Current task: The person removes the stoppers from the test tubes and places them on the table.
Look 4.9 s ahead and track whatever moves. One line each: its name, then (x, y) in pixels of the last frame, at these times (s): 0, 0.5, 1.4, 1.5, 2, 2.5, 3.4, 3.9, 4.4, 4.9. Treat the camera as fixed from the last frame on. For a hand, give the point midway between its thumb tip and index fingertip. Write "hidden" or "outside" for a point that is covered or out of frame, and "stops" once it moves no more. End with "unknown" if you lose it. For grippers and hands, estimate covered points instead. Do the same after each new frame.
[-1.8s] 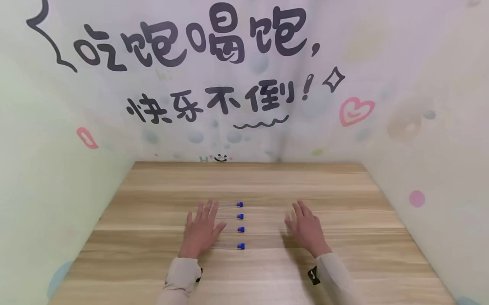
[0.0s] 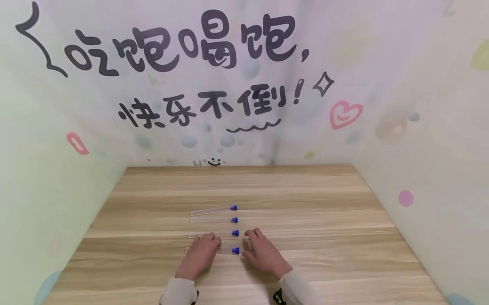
clear test tube: (210, 251) (215, 250) (230, 247) (230, 248) (231, 249) (230, 249) (231, 256) (231, 255) (219, 258) (201, 259)
blue stopper: (235, 251) (242, 247) (255, 246) (255, 248) (257, 249) (256, 247) (258, 255) (258, 253) (269, 254) (293, 251)
left hand: (218, 249) (220, 248) (235, 247) (235, 248) (236, 250) (236, 248) (238, 256) (238, 255) (226, 259) (211, 256)
right hand: (243, 243) (243, 245) (251, 248) (252, 250) (255, 252) (254, 249) (256, 258) (255, 256) (264, 257) (290, 254)

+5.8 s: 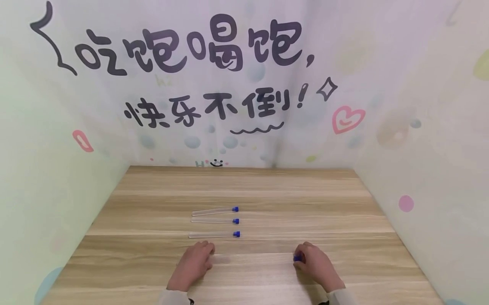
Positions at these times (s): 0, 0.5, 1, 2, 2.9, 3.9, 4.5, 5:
clear test tube: (212, 236) (212, 236) (212, 236) (215, 237) (234, 237) (239, 237) stops
blue stopper: (236, 234) (236, 234) (236, 234) (239, 239) (259, 237) (265, 237) (263, 245) (266, 239)
left hand: (212, 259) (216, 260) (213, 236) (215, 238) (232, 241) (240, 238) stops
right hand: (294, 261) (287, 258) (276, 239) (260, 236) (256, 236) (261, 238) (260, 248) (262, 242)

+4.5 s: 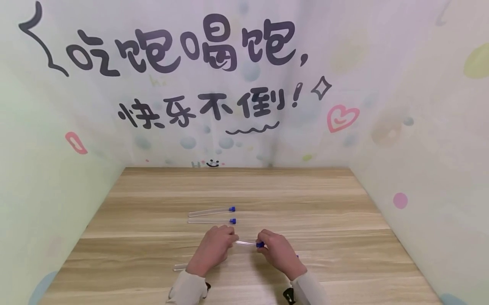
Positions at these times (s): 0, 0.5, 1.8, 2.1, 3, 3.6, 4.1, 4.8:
clear test tube: (235, 241) (236, 240) (234, 240) (234, 240) (215, 237) (204, 241) stops
blue stopper: (260, 245) (262, 239) (261, 238) (261, 238) (277, 228) (290, 233) (291, 236) (289, 231)
left hand: (232, 243) (234, 241) (234, 239) (235, 240) (217, 236) (204, 242) (204, 242) (208, 244)
right hand: (257, 248) (259, 242) (259, 240) (261, 240) (276, 231) (290, 235) (290, 238) (286, 234)

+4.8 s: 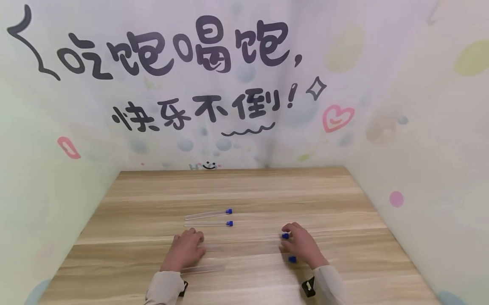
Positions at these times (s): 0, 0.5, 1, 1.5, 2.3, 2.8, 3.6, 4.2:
clear test tube: (206, 225) (206, 225) (206, 225) (206, 225) (211, 221) (232, 222) (237, 230) (237, 234)
blue stopper: (229, 224) (229, 224) (229, 224) (229, 224) (235, 220) (257, 223) (263, 233) (264, 235)
left hand: (203, 246) (198, 226) (205, 222) (202, 225) (205, 221) (224, 222) (230, 229) (227, 233)
right hand: (281, 237) (282, 230) (277, 222) (268, 222) (256, 221) (256, 223) (261, 235) (259, 238)

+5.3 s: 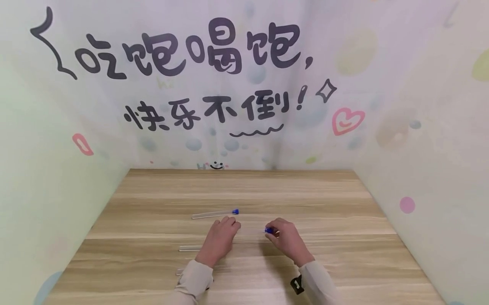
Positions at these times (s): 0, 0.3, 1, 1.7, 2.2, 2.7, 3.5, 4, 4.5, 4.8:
clear test tube: (236, 231) (228, 226) (207, 225) stops
blue stopper: (269, 230) (276, 224) (293, 217) (290, 224) (289, 223) (288, 220) hidden hidden hidden hidden
left hand: (232, 231) (226, 224) (203, 222) (199, 223) (206, 222) (213, 215) (213, 204) (212, 207) (208, 210) (212, 203)
right hand: (265, 232) (273, 225) (289, 219) (288, 226) (286, 220) (285, 217) (275, 211) (270, 211) (269, 211) (267, 208)

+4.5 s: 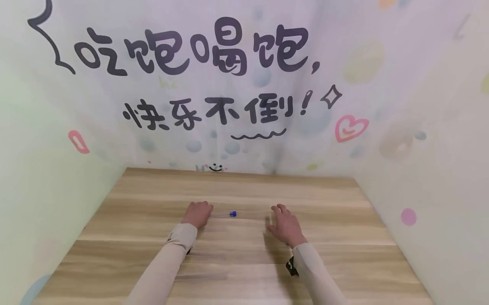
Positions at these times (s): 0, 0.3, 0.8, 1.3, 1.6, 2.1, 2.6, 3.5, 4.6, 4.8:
clear test tube: (210, 215) (215, 209) (236, 204) (243, 206) (243, 209) (242, 221) (243, 224) (240, 224) (236, 218) (232, 213)
blue stopper: (233, 213) (238, 207) (260, 204) (267, 207) (268, 210) (268, 224) (268, 225) (265, 225) (264, 219) (269, 215)
left hand: (206, 214) (210, 207) (228, 201) (234, 203) (232, 208) (234, 219) (234, 223) (232, 224) (230, 217) (225, 212)
right hand: (269, 217) (267, 214) (262, 206) (264, 210) (264, 213) (265, 226) (264, 229) (263, 227) (261, 220) (265, 216)

